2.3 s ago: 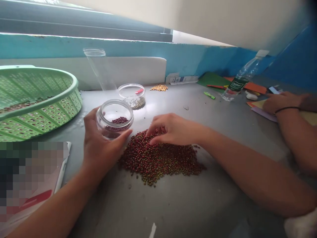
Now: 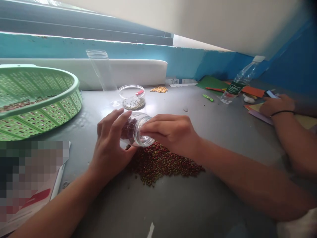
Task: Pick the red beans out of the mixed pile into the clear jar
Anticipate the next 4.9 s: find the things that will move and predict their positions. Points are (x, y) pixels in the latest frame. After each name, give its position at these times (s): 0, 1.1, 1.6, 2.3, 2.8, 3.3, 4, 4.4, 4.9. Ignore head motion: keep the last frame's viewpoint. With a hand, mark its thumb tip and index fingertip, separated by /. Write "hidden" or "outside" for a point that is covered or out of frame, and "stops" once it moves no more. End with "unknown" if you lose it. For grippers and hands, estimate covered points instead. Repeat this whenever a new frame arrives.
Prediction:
clear wide-mouth jar: (135, 130) (115, 122) (117, 121) (119, 122) (125, 124) (135, 130) stops
left hand: (140, 141)/(129, 112) (133, 133)/(100, 108) (134, 133)/(106, 109) (134, 133)/(106, 109) (137, 134)/(113, 108) (138, 141)/(127, 113) (139, 142)/(130, 114) (139, 140)/(127, 113) (138, 141)/(127, 113)
right hand: (145, 135)/(139, 137) (152, 154)/(142, 151) (146, 142)/(142, 143) (148, 145)/(142, 140) (149, 121)/(146, 115) (146, 127)/(140, 123) (144, 127)/(141, 124) (143, 121)/(141, 123) (142, 128)/(149, 126)

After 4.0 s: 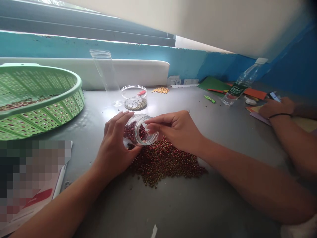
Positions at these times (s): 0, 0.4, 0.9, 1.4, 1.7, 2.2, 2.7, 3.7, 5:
clear wide-mouth jar: (139, 130) (138, 129) (137, 129) (134, 130) (131, 131) (128, 127) (127, 125) (129, 125) (122, 123)
left hand: (141, 142)/(132, 114) (141, 141)/(130, 112) (140, 141)/(130, 112) (142, 141)/(123, 111) (142, 142)/(119, 113) (141, 141)/(114, 109) (142, 140)/(115, 109) (142, 140)/(116, 110) (140, 138)/(108, 108)
right hand: (147, 127)/(144, 124) (147, 121)/(144, 123) (145, 128)/(152, 126) (153, 115)/(156, 114) (152, 139)/(152, 140) (149, 163)/(140, 154) (148, 147)/(142, 149) (151, 148)/(142, 146) unknown

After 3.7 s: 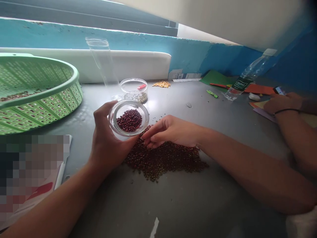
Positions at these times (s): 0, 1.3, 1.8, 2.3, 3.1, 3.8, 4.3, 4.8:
clear wide-mouth jar: (129, 119) (121, 117) (120, 115) (99, 112) (87, 126) (102, 158) (120, 173) (125, 184)
left hand: (142, 135)/(115, 103) (141, 132)/(107, 101) (139, 131)/(106, 100) (124, 120)/(80, 102) (107, 123)/(72, 117) (118, 166)/(93, 140) (125, 184)/(100, 145) (128, 195)/(106, 151)

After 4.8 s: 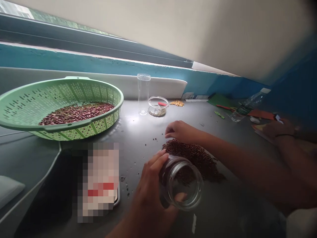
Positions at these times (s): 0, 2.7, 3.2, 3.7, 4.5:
clear wide-mouth jar: (179, 182) hidden (156, 141) (156, 141) (173, 150)
right hand: (165, 136)/(165, 138) (189, 166)/(182, 162) (181, 154)/(175, 155) (181, 150)/(176, 154) (193, 162)/(185, 158)

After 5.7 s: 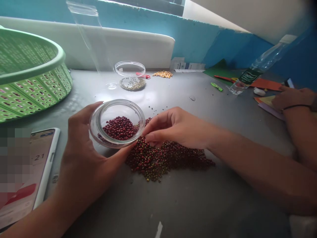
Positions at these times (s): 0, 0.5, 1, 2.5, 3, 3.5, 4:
clear wide-mouth jar: (117, 126) (117, 126) (117, 126) (136, 136) (134, 135) (115, 123) (115, 124)
left hand: (135, 145)/(97, 104) (134, 144)/(96, 104) (133, 144)/(98, 104) (144, 150)/(126, 107) (144, 150)/(124, 105) (135, 142)/(91, 101) (135, 143)/(95, 101)
right hand: (148, 139)/(143, 139) (154, 114)/(146, 113) (156, 128)/(142, 118) (199, 76)/(155, 76) unknown

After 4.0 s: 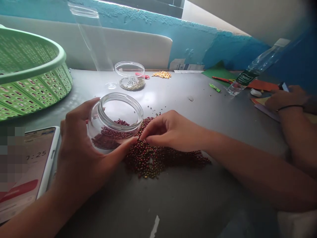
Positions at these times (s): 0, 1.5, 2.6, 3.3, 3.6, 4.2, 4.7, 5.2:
clear wide-mouth jar: (115, 123) (116, 124) (137, 136) (117, 126) stops
left hand: (134, 141)/(96, 100) (134, 140)/(99, 101) (148, 150)/(128, 108) (134, 141)/(101, 103) (135, 144)/(99, 102) (131, 141)/(98, 102) (131, 142)/(99, 103) (132, 142)/(103, 102)
right hand: (150, 142)/(140, 144) (152, 138)/(140, 129) (164, 106)/(148, 100) (166, 147)/(161, 151) (149, 134)/(142, 134) (148, 135)/(142, 132) (145, 128)/(142, 133) (147, 127)/(143, 122)

